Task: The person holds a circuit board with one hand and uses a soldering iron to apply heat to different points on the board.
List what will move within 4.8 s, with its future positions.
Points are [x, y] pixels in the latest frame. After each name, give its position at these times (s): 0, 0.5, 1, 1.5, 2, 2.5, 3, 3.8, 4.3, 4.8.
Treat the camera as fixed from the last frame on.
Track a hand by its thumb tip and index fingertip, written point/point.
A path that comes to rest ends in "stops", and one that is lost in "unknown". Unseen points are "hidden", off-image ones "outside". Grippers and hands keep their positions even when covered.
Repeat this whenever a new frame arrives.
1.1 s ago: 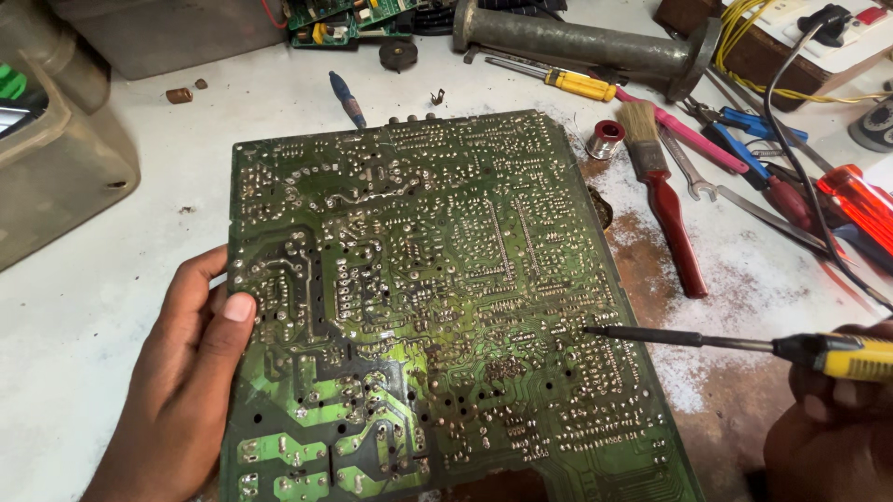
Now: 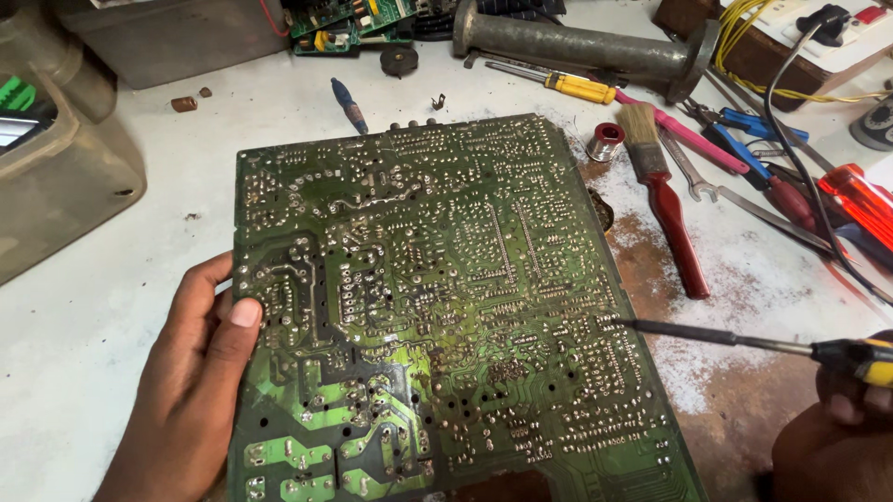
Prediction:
yellow-handled soldering iron: [795, 349] [794, 333] [776, 334] [774, 345] [774, 343] [776, 350] [756, 320] [704, 242] hidden hidden
large green circuit board: [435, 304] [436, 304] [434, 303] [435, 303] [436, 302] [438, 302] [440, 299] [382, 288] [431, 295] [427, 299]
left hand: [250, 309]/[266, 267] [250, 309]/[266, 269] [249, 308]/[265, 269] [249, 309]/[268, 268] [251, 307]/[268, 270] [252, 306]/[270, 269] [258, 303]/[273, 264] [206, 310]/[211, 272] [247, 305]/[259, 266] [249, 305]/[263, 269]
right hand: [856, 374]/[857, 380] [858, 374]/[853, 378] [861, 375]/[847, 374] [863, 373]/[843, 372] [867, 376]/[839, 373] [877, 374]/[840, 369] unknown

